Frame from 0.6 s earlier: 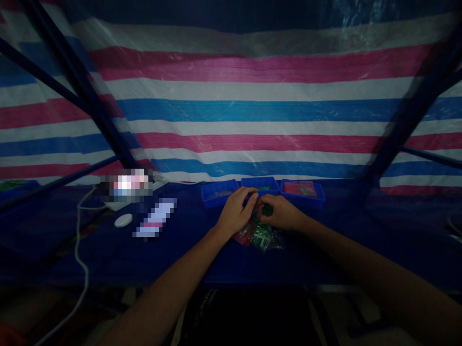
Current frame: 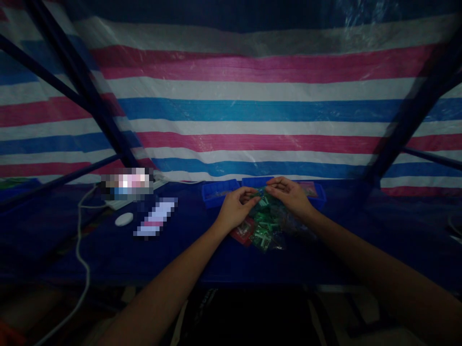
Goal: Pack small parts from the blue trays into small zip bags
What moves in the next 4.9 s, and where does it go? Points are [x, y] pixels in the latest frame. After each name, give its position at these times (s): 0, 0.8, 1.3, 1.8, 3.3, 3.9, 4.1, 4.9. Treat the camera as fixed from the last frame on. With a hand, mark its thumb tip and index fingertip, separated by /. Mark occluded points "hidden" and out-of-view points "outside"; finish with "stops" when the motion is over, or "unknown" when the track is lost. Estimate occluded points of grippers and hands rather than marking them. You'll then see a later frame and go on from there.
small green zip bag: [264, 196] [260, 194] [264, 194] [258, 194] [263, 193] [255, 194] [254, 192] [272, 176]
left hand: [260, 199]/[258, 193] [261, 200]/[257, 190] [264, 201]/[264, 191] [259, 198]/[257, 188] [258, 198]/[258, 186] [254, 197]/[256, 186] [256, 198]/[254, 181] [266, 218]/[268, 206]
right hand: [267, 191]/[269, 185] [263, 201]/[264, 191] [266, 197]/[267, 190] [263, 197]/[262, 188] [267, 191]/[271, 189] [264, 193]/[264, 193] [264, 196]/[261, 197] [279, 180]/[274, 173]

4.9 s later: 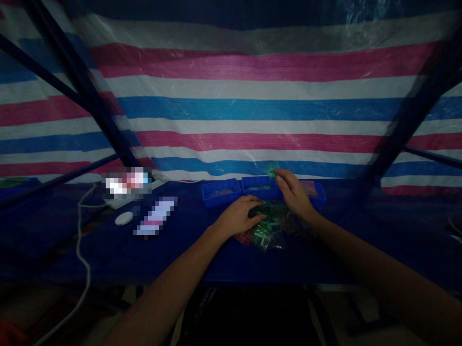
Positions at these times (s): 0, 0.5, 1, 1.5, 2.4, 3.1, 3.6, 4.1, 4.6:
small green zip bag: [272, 175] [259, 188] hidden hidden hidden hidden hidden hidden hidden
small clear zip bag: hidden hidden [256, 192] [257, 193] [258, 192] [257, 191] [254, 188] [235, 185] hidden
left hand: [266, 217]/[267, 206] [256, 212]/[261, 205] [250, 198]/[255, 194] [256, 193]/[256, 188] [257, 196]/[255, 187] [257, 196]/[254, 188] [247, 188]/[245, 181] [238, 182]/[233, 178] [240, 195]/[243, 190]
right hand: [279, 180]/[273, 172] [266, 193]/[260, 188] [266, 193]/[261, 191] [260, 201]/[259, 192] [261, 200]/[261, 191] [261, 201]/[261, 191] [264, 194]/[263, 188] [262, 207]/[255, 202] [262, 208]/[256, 203]

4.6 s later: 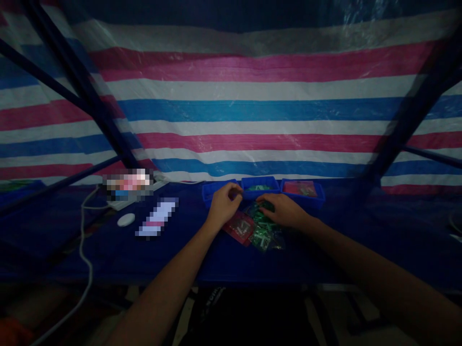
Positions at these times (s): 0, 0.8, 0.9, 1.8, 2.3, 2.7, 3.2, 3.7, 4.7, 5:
small green zip bag: [256, 209] [261, 195] stops
left hand: [240, 195]/[243, 191] [258, 199]/[259, 201] [258, 200]/[259, 198] [258, 198]/[256, 190] [262, 206]/[265, 193] [257, 197]/[260, 191] [259, 198]/[258, 194] [258, 198]/[258, 196] [257, 197]/[256, 192] [263, 200]/[264, 194]
right hand: [262, 209]/[256, 203] [264, 194]/[262, 188] [262, 197]/[263, 189] [262, 200]/[261, 187] [265, 194]/[265, 185] [265, 191]/[262, 190] [263, 198]/[263, 196] [263, 199]/[262, 196] [265, 194]/[266, 192] [265, 197]/[266, 192]

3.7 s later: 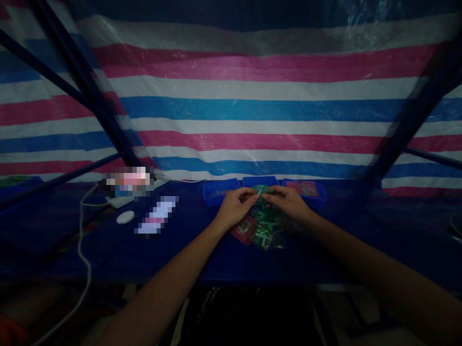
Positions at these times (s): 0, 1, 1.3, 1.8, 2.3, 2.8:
small green zip bag: [261, 194] [261, 194] [262, 192] [258, 193] [259, 193] [278, 176]
left hand: [259, 197]/[259, 195] [258, 196]/[257, 191] [264, 199]/[265, 193] [258, 195]/[256, 186] [262, 201]/[258, 191] [265, 211]/[264, 205]
right hand: [264, 198]/[263, 195] [266, 193]/[267, 191] [266, 196]/[267, 192] [264, 196]/[264, 184] [266, 195]/[266, 186] [285, 178]/[282, 176]

